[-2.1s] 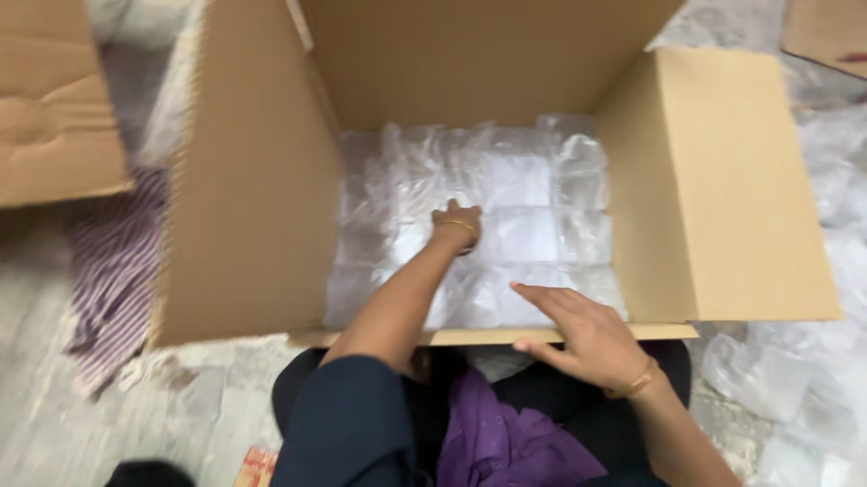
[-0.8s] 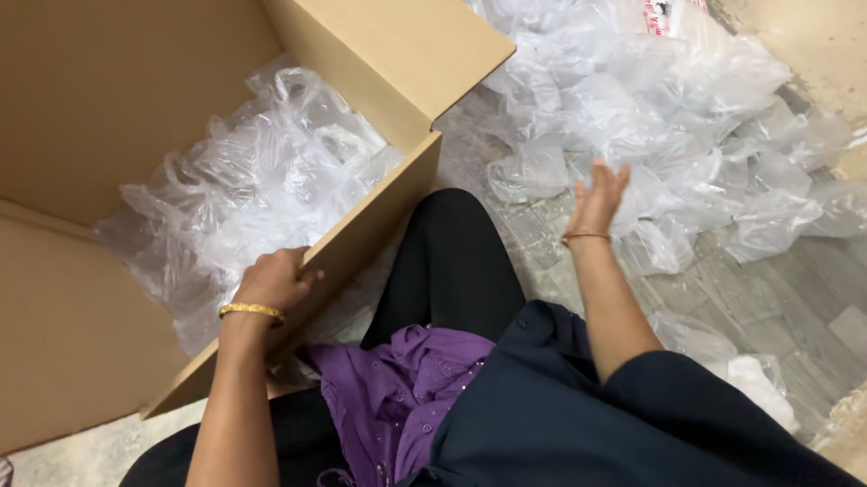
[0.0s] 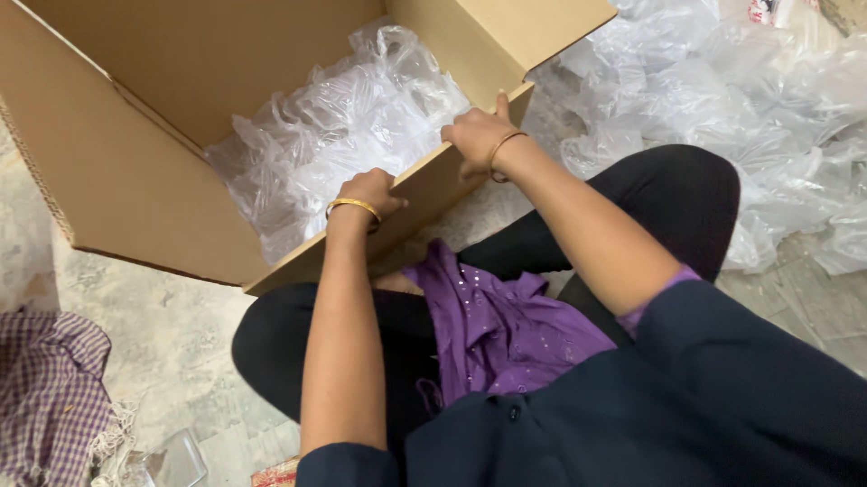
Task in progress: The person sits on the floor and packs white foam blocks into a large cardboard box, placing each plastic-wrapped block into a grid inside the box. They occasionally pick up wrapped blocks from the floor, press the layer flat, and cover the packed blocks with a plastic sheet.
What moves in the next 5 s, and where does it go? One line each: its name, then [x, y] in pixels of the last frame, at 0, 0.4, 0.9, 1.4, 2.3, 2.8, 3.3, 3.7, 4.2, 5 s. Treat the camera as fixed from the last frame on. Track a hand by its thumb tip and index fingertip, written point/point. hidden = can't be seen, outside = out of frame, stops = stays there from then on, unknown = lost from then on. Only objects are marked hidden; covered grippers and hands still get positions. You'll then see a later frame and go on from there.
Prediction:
large cardboard box: [312, 135] [322, 137] [334, 127] [339, 117] [358, 117] stops
plastic-wrapped block: hidden hidden hidden [622, 98] [331, 101] [340, 44] stops
plastic-wrapped block: hidden hidden hidden hidden [647, 219] [628, 146] [292, 152] [330, 119] stops
plastic-wrapped block: hidden hidden hidden hidden hidden hidden [632, 161] [617, 170] [293, 65] [288, 103]
left hand: [404, 208]/[389, 196] [410, 212]/[401, 200] [378, 216]/[370, 199] [399, 219]/[386, 175] [329, 97]/[308, 132] [416, 61]/[387, 61] [296, 150]/[286, 176] [336, 115]/[295, 86] [310, 58]/[299, 72] [348, 87]/[319, 53]
right hand: [463, 173]/[444, 128] [471, 165]/[466, 151] [468, 169]/[460, 132] [615, 161]/[628, 117] [602, 300]/[590, 241] [591, 184]/[649, 98] [628, 160]/[675, 122] [622, 185]/[632, 148] [576, 86]/[628, 32] [638, 263]/[669, 211]

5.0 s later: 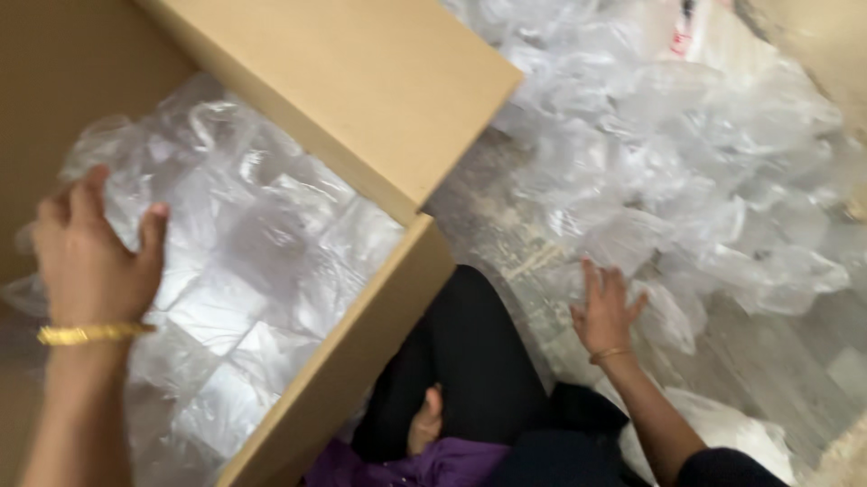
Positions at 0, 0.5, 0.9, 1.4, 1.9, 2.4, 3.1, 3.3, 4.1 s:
plastic-wrapped block: [580, 281] [267, 330] [181, 342] [179, 346] [176, 349] [176, 349] [176, 349] [176, 349] hidden
plastic-wrapped block: hidden [583, 169] [582, 179] [222, 296] [127, 421] [123, 417] [113, 409] stops
plastic-wrapped block: hidden hidden hidden [549, 168] [549, 168] [511, 213] [12, 306] [115, 311] hidden
plastic-wrapped block: hidden hidden hidden hidden hidden hidden [595, 155] [588, 157] [191, 249]
left hand: [172, 216]/[107, 176] [267, 365]/[201, 304] [185, 340]/[145, 316] [193, 357]/[162, 254] [126, 410]/[103, 391] [165, 300]/[132, 274] outside [97, 305]/[68, 318] [183, 270]/[104, 212]
right hand: [568, 304]/[594, 252] [554, 238]/[580, 179] [593, 217]/[613, 172] [284, 338]/[253, 248] [417, 299]/[427, 250] [518, 195]/[540, 166] [582, 200]/[592, 125] [575, 208]/[592, 142] [249, 319]/[190, 220]

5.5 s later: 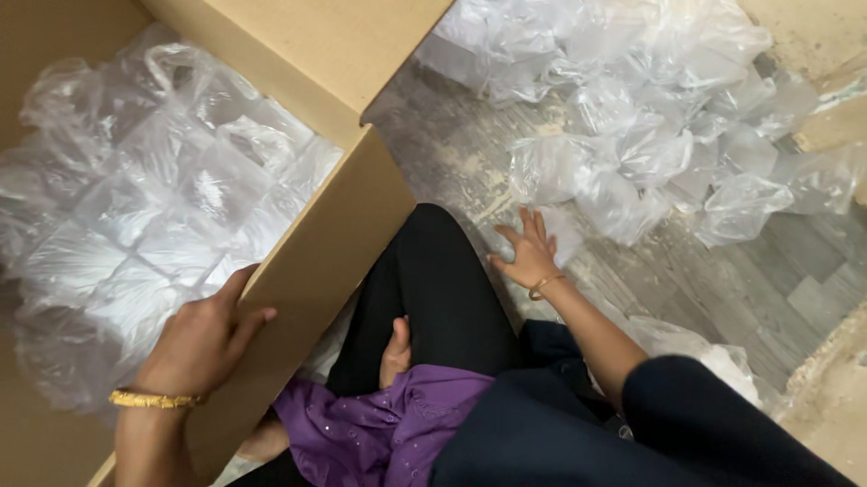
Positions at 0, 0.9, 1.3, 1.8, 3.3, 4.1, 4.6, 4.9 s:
large cardboard box: [176, 189] [174, 214] [220, 191] [221, 200] [209, 207] [239, 206] [189, 213] [205, 180]
plastic-wrapped block: [549, 237] [265, 272] [5, 304] [85, 299] outside [96, 283] hidden hidden
left hand: [266, 308]/[251, 268] [322, 334]/[310, 292] [343, 330]/[330, 304] [358, 324]/[358, 322] [352, 332]/[337, 301] [406, 338]/[381, 328] [323, 351]/[316, 305] [282, 334]/[281, 286]

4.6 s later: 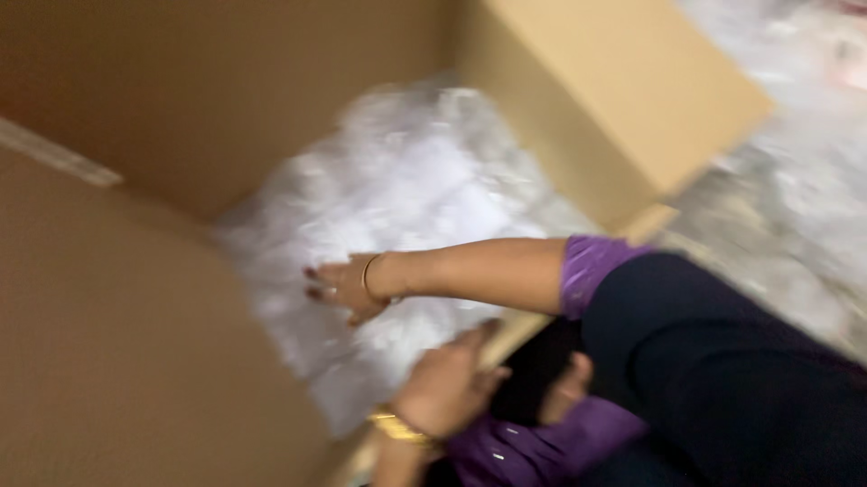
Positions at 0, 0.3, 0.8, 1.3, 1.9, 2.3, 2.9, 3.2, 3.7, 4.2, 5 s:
large cardboard box: [373, 216] [387, 189] [377, 215] stops
plastic-wrapped block: hidden hidden [782, 210] [688, 280] [691, 272] [512, 219] [493, 219] [585, 208] stops
plastic-wrapped block: hidden hidden hidden [761, 204] [761, 204] [738, 213] [665, 225] [676, 277] [636, 340] [643, 336] [637, 354]
left hand: [493, 376]/[487, 328] [441, 349]/[445, 301] [463, 392]/[477, 371] [657, 314]/[687, 299] [672, 264]/[631, 227] [508, 215]/[474, 201] [512, 236]/[482, 199] [692, 300]/[657, 231] [670, 400]/[653, 292] [668, 412]/[660, 275] [702, 427]/[693, 305]
right hand: [339, 326]/[305, 291] [661, 264]/[660, 240] [748, 207]/[796, 181] [657, 298]/[686, 255] [655, 313]/[694, 244] [704, 234]/[777, 178] [648, 249]/[699, 196] [689, 313]/[712, 240] [648, 297]/[632, 286] [684, 411]/[671, 275] [681, 408]/[647, 297]

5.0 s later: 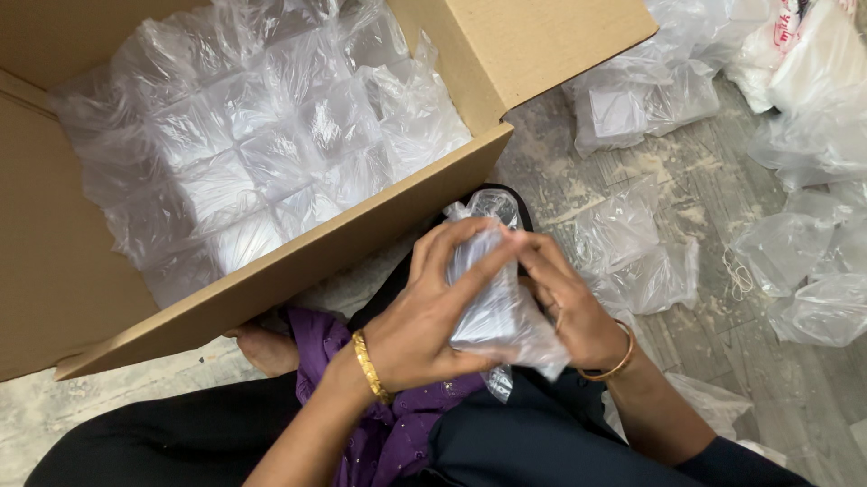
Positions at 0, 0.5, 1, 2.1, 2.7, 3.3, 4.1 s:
plastic-wrapped block: [488, 291] [486, 273] [311, 55] hidden [397, 103] stops
plastic-wrapped block: [612, 233] [612, 233] [612, 233] [422, 21] [350, 38] [354, 46] [359, 57]
plastic-wrapped block: [660, 277] [660, 277] [660, 277] [660, 277] [632, 285] outside outside
left hand: [511, 360]/[514, 236] [463, 244]/[461, 211] [344, 110]/[281, 71] [399, 30]/outside [356, 43]/[302, 27] [445, 38]/outside outside
right hand: [505, 343]/[504, 233] [481, 306]/[508, 243] [563, 234]/[615, 171] [446, 141]/outside [596, 284]/[658, 256] [408, 110]/outside [522, 129]/[562, 81]

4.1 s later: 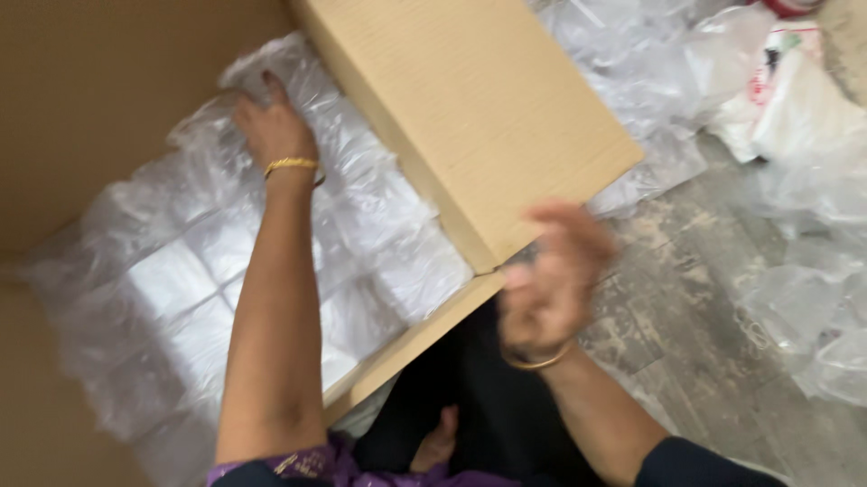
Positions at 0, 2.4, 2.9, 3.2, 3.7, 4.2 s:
plastic-wrapped block: hidden outside outside [822, 234] [699, 198] [734, 267]
right hand: [517, 257]/[553, 216] outside [859, 264]/outside [799, 247]/[841, 217] [677, 241]/[705, 204] [595, 393]/[612, 324]

